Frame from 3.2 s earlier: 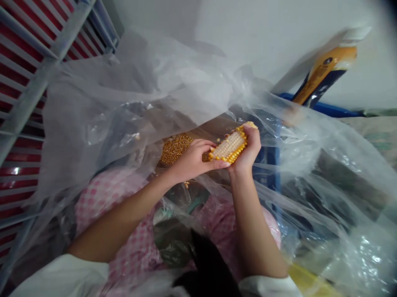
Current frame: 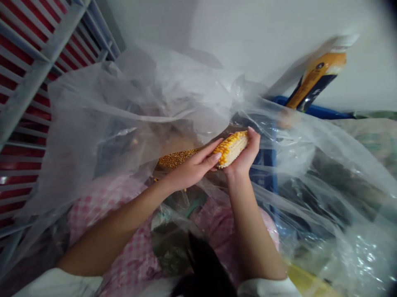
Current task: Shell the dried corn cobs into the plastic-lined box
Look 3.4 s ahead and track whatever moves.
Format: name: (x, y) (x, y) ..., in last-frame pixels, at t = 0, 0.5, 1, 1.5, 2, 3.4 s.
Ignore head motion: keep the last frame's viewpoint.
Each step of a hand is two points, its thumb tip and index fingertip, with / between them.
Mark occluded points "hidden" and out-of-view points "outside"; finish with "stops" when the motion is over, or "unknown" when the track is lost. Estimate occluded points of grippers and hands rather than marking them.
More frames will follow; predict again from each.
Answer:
left hand: (222, 156)/(225, 139) (227, 164)/(225, 140) (223, 153)/(228, 138) (223, 151)/(229, 140) stops
right hand: (253, 129)/(241, 133) (253, 134)/(247, 139) (255, 135)/(250, 142) unknown

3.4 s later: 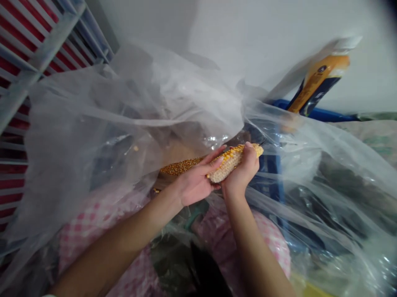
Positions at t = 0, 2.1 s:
partly shelled dried corn cob: (231, 162) (217, 156)
left hand: (223, 159)/(226, 147) (202, 159)/(202, 159)
right hand: (249, 146)/(244, 153) (233, 129)/(230, 139)

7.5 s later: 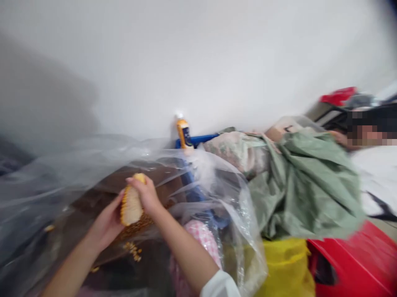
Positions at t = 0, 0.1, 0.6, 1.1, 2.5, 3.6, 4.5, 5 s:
partly shelled dried corn cob: (132, 202) (135, 203) (132, 207) (135, 206) (137, 203) (137, 200) (144, 198) (143, 195)
left hand: (124, 201)/(131, 188) (126, 198)/(132, 188) (127, 191)/(137, 186) (133, 194)/(142, 187) (125, 193)/(142, 196) (127, 194)/(142, 193) (137, 201)/(143, 189) (138, 202)/(138, 186)
right hand: (128, 180)/(132, 183) (130, 180)/(132, 183) (126, 185)/(131, 188) (136, 183)/(141, 188) (141, 181)/(144, 187) (140, 178)/(143, 184) (150, 179)/(150, 184) (149, 176)/(151, 180)

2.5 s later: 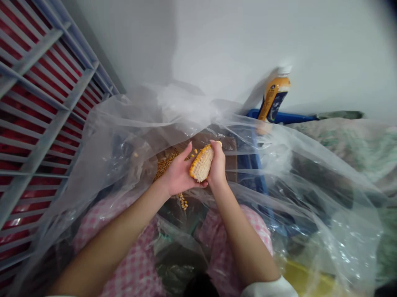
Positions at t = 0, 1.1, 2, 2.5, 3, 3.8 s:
partly shelled dried corn cob: (203, 163) (205, 160) (212, 161) (213, 158) (216, 157) (216, 156)
left hand: (194, 148)/(210, 158) (197, 150)/(210, 155) (207, 162)/(213, 151) (208, 163)/(208, 146) (207, 160)/(212, 149) (200, 151)/(214, 149)
right hand: (212, 142)/(211, 149) (213, 138)/(211, 146) (224, 143)/(220, 149) (226, 139)/(223, 145) (233, 140)/(225, 145) (235, 139)/(226, 141)

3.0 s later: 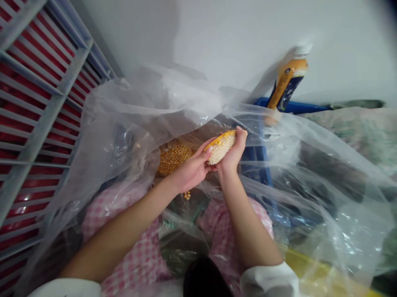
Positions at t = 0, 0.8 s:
left hand: (212, 150)/(218, 138) (205, 140)/(220, 139)

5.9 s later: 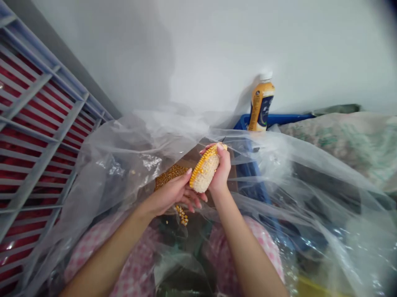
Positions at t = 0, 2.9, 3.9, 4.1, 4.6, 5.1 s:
partly shelled dried corn cob: (205, 168) (186, 178) (186, 175) (190, 173) (189, 176) (194, 173)
left hand: (193, 171)/(205, 188) (173, 151)/(181, 165) (174, 155)/(184, 163) (179, 155)/(185, 165) (180, 159)/(189, 166) (183, 160)/(192, 164)
right hand: (220, 145)/(210, 149) (179, 174)/(183, 180) (190, 163)/(182, 174) (191, 162)/(188, 176) (189, 165)/(186, 176) (197, 159)/(187, 160)

